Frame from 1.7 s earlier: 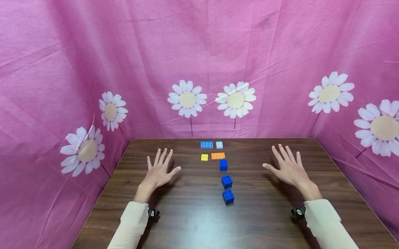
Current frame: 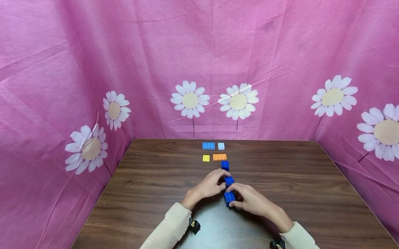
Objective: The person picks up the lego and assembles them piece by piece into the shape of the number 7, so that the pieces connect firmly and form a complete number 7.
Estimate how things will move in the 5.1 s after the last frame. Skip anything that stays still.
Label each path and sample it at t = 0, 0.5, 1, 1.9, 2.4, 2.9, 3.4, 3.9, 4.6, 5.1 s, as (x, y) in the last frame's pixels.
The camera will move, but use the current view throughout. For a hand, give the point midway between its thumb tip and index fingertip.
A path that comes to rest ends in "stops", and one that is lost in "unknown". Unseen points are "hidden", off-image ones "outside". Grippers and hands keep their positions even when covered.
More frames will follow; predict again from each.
dark blue square brick: (230, 199) (230, 198) (229, 195) (225, 174) stops
right hand: (232, 201) (232, 200) (231, 196) (228, 177) (227, 177) (227, 177) (228, 177) (228, 177) (230, 176) (232, 163)

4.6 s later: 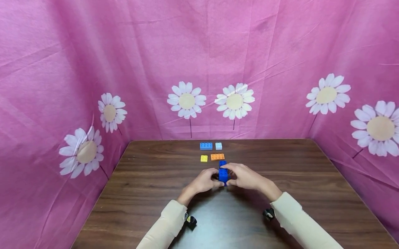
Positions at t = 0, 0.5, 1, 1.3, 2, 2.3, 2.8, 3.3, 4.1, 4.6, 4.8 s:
right hand: (228, 175) (230, 162) (227, 165) (229, 166) (229, 167) (230, 165) (230, 162) (228, 161) (227, 168) stops

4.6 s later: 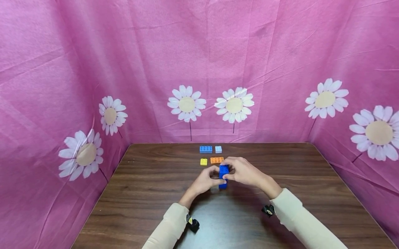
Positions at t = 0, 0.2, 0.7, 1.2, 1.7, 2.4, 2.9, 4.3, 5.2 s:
right hand: (226, 173) (226, 174) (226, 174) (226, 173) (226, 173) (227, 173) (226, 173) (227, 155) (222, 159)

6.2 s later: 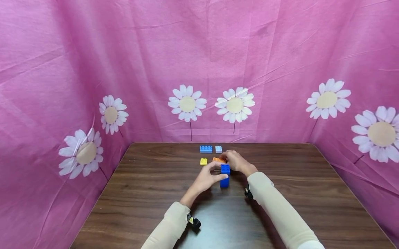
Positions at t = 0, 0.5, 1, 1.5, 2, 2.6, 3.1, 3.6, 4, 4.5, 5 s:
orange rectangular brick: (219, 160) (220, 160) (220, 159) (219, 157) (219, 157) (219, 156) (220, 158) (219, 162) (220, 165) (220, 168) (220, 169)
right hand: (226, 162) (226, 163) (228, 160) (226, 159) (226, 158) (227, 158) (226, 160) (226, 164) (226, 168) (227, 171) (228, 171)

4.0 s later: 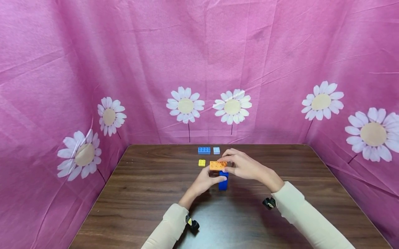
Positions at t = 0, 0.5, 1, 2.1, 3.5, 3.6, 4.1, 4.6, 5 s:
left hand: (229, 172) (229, 174) (229, 174) (229, 175) (229, 174) (229, 175) (230, 176) (229, 178) (221, 174)

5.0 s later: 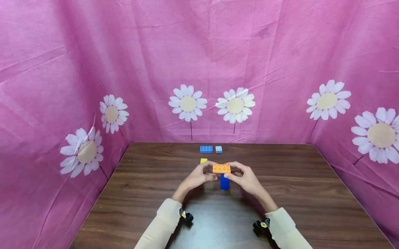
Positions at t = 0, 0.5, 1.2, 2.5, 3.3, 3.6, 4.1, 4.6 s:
left hand: (223, 173) (211, 161) (206, 158) (210, 165) stops
right hand: (229, 171) (229, 172) (229, 172) (228, 171) (228, 172) (228, 172) (228, 171) (236, 160)

